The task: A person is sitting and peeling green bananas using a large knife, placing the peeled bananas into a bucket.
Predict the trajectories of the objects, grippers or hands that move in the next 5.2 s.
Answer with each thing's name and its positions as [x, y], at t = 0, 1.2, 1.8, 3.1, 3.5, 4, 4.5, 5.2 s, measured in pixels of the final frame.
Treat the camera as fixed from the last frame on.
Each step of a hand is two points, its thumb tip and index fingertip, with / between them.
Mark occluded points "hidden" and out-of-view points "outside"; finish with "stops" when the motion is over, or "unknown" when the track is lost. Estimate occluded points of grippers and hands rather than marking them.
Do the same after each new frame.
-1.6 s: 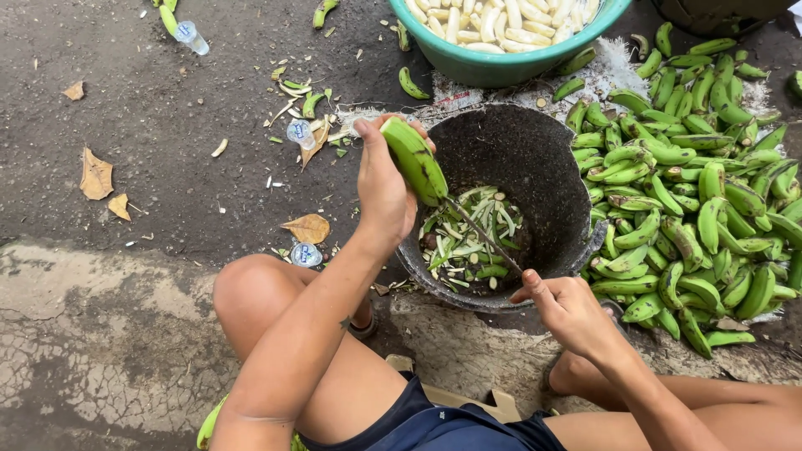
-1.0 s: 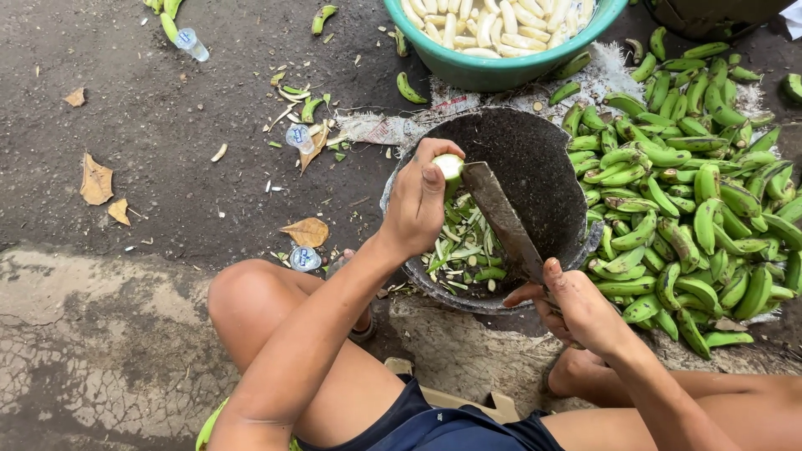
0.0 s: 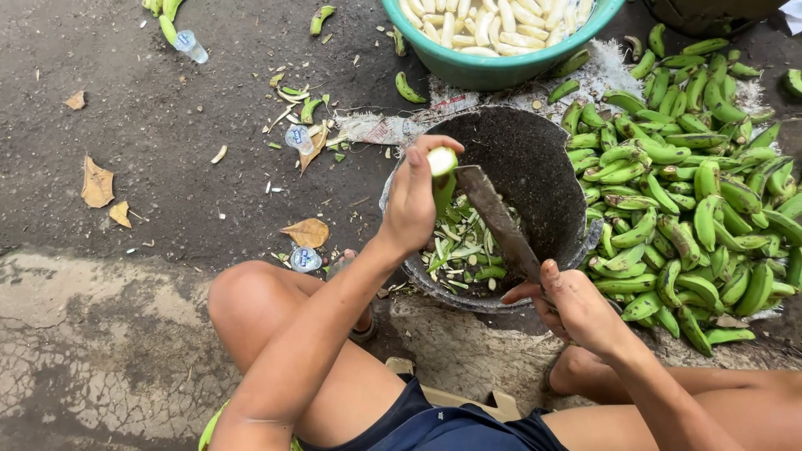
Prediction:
large metal knife: [504, 229] [579, 159] [593, 140] [657, 128] [615, 133] [564, 117] [611, 113] [595, 129]
banana: [442, 177] [487, 222] [495, 222] [468, 214] [499, 222] [497, 218] [504, 228] [493, 222]
left hand: [409, 154]/[463, 153] [471, 192]/[506, 191] [484, 213]/[509, 201] [483, 200]/[484, 175] [498, 212]/[515, 198] [495, 202]/[514, 192] [492, 200]/[519, 195] [485, 200]/[507, 198]
right hand: [549, 265]/[512, 303] [516, 242]/[517, 224] [512, 224]/[511, 211] [555, 223]/[557, 223] [509, 227]/[520, 212] [503, 222]/[514, 221] [531, 218]/[532, 223] [514, 235]/[524, 218]

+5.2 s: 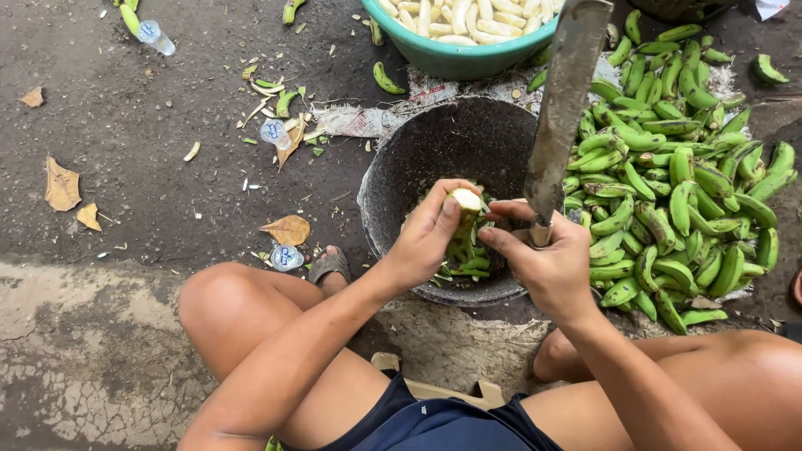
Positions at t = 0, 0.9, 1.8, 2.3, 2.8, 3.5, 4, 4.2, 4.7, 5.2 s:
large metal knife: [564, 120] [586, 101] [547, 118] [601, 104] [558, 118] [555, 113] [567, 108] [584, 110] [603, 90] [444, 201]
banana: [465, 218] [463, 220] [479, 216] [457, 214] [467, 209] [474, 209] [473, 210] [460, 207] [419, 205] [408, 201]
left hand: [455, 197]/[479, 193] [450, 196]/[481, 199] [473, 208]/[497, 199] [433, 186]/[479, 193] [447, 201]/[481, 205] [461, 200]/[487, 204] [457, 202]/[490, 201] [434, 194]/[482, 197] [374, 156]/[431, 169] [348, 131]/[402, 172]
right hand: [487, 230]/[497, 212] [513, 203]/[516, 210] [485, 223]/[495, 214] [523, 190]/[529, 193] [481, 228]/[491, 207] [481, 222]/[491, 212] [491, 213]/[487, 222] [505, 198]/[500, 206] [540, 175]/[536, 208] [496, 235]/[452, 302]

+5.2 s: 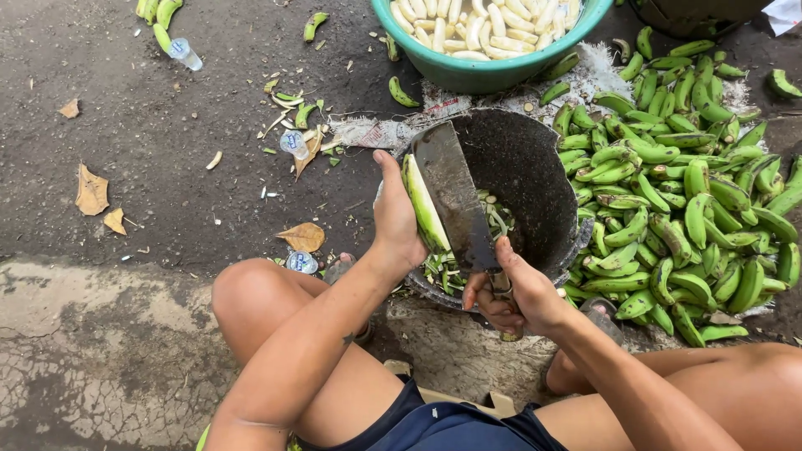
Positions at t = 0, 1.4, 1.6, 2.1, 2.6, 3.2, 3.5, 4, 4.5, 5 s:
large metal knife: [459, 207] [492, 191] [469, 201] [469, 200] [475, 196] [530, 162] [532, 171] [509, 173] [502, 178] [509, 182]
banana: [425, 204] [443, 214] [440, 214] [443, 214] [455, 215] [450, 213] [456, 209] [474, 217] [475, 218] [485, 218]
left hand: [370, 138]/[420, 177] [391, 168]/[450, 177] [386, 169]/[443, 175] [393, 168]/[449, 170] [421, 176]/[464, 177] [418, 169]/[465, 189] [430, 176]/[475, 191] [451, 202]/[488, 216] [453, 205]/[489, 224] [473, 199]/[499, 224]
right hand: [510, 240]/[466, 306] [515, 227]/[495, 274] [494, 234]/[485, 281] [487, 233]/[485, 280] [463, 234]/[483, 273] [502, 234]/[526, 256] [514, 215]/[548, 258] [526, 213]/[527, 271] [518, 216]/[526, 277] [486, 231]/[526, 269]

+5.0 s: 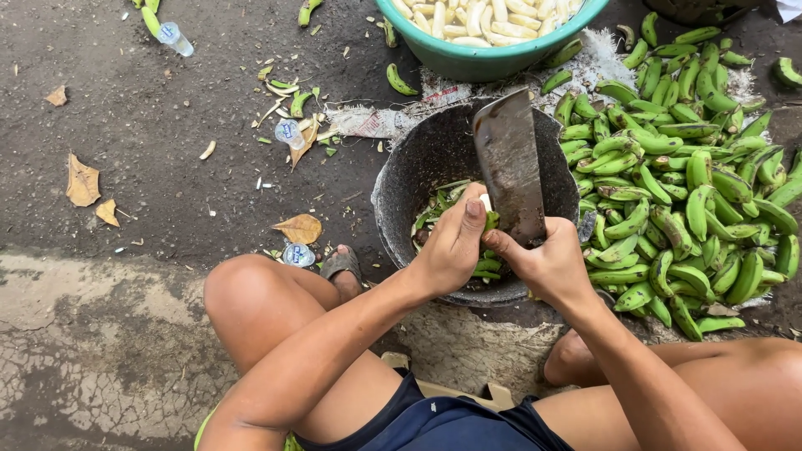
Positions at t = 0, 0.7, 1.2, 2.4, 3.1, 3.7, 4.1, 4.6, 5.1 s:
large metal knife: [511, 175] [557, 159] [586, 145] [630, 117] [554, 126] [558, 119] [599, 113] [536, 130] [558, 124]
banana: [486, 214] [477, 220] [464, 207] [453, 213] [491, 223] [483, 223] [454, 223] [489, 220] [475, 223]
left hand: [474, 194]/[501, 219] [452, 206]/[495, 214] [451, 180]/[484, 190] [422, 173]/[474, 188] [487, 215]/[509, 207] [459, 205]/[502, 216] [435, 177]/[469, 185] [475, 209]/[505, 215] [451, 202]/[495, 222]
right hand: [487, 226]/[527, 265] [505, 212]/[517, 260] [528, 227]/[521, 238] [553, 181]/[555, 195] [493, 237]/[507, 229] [505, 214]/[507, 228] [539, 192]/[547, 208] [486, 232]/[500, 224] [504, 213]/[509, 224]

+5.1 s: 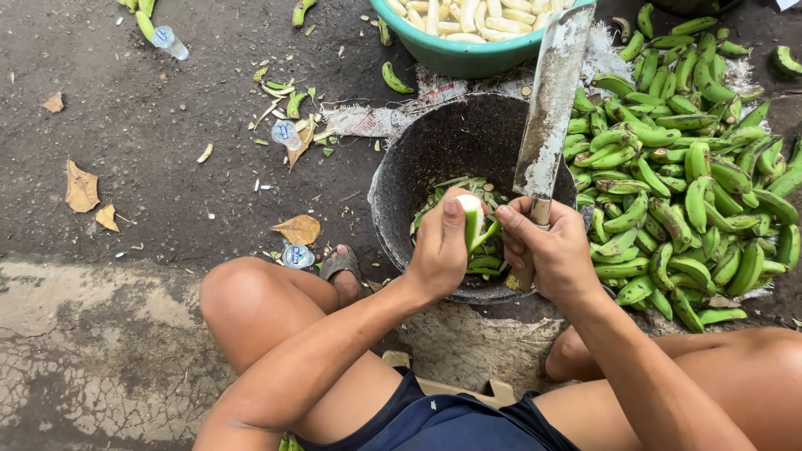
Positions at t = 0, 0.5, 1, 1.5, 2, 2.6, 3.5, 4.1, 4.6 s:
large metal knife: [551, 120] [539, 136] [453, 198] [466, 185] [539, 136] [586, 135] [552, 116] [517, 165] [459, 211]
banana: [470, 222] [431, 207] [417, 198] [426, 195] [440, 206] [490, 210] [474, 221] [425, 202] [415, 196]
left hand: [445, 201]/[490, 220] [385, 162]/[442, 172] [374, 161]/[415, 184] [378, 164]/[428, 172] [394, 157]/[450, 168] [477, 200]/[489, 209] [451, 209]/[489, 218] [378, 156]/[441, 169] [363, 159]/[423, 163]
right hand: [499, 211]/[504, 222] [505, 224]/[506, 240] [495, 240]/[462, 294] [456, 234]/[466, 280] [499, 223]/[500, 245] [490, 220]/[501, 206] [502, 206]/[507, 215] [561, 209]/[493, 272] [506, 242]/[462, 312]

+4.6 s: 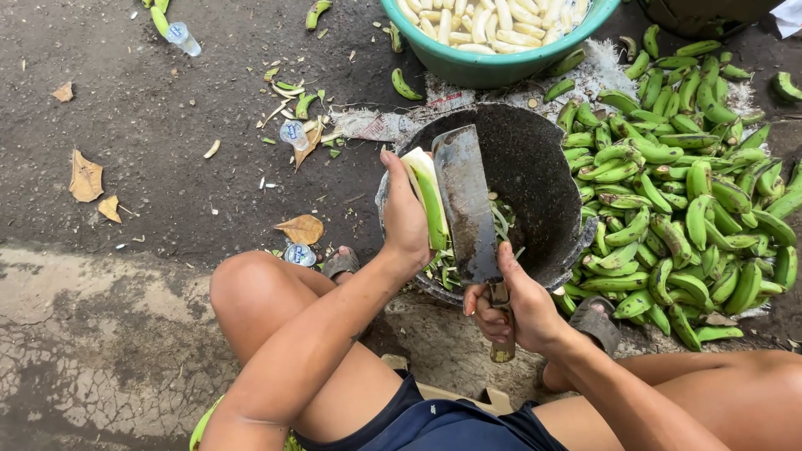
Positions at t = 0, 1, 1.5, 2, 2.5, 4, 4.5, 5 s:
large metal knife: [469, 215] [472, 223] [477, 222] [476, 219] [477, 214] [464, 225] [498, 159] [558, 143]
banana: [427, 198] [428, 192] [437, 198] [443, 203] [442, 202] [464, 216] [468, 217] [473, 229]
left hand: [379, 159]/[437, 166] [379, 153]/[442, 161] [392, 163]/[452, 161] [404, 163]/[456, 174] [410, 165]/[466, 174] [452, 175]/[489, 174] [463, 182]/[494, 191] [467, 213]/[474, 220]
right hand: [514, 247]/[467, 315] [513, 254]/[465, 324] [507, 255]/[472, 315] [512, 248]/[470, 312] [512, 242]/[474, 303] [501, 244]/[545, 260] [517, 206]/[564, 233] [565, 202]/[552, 224]

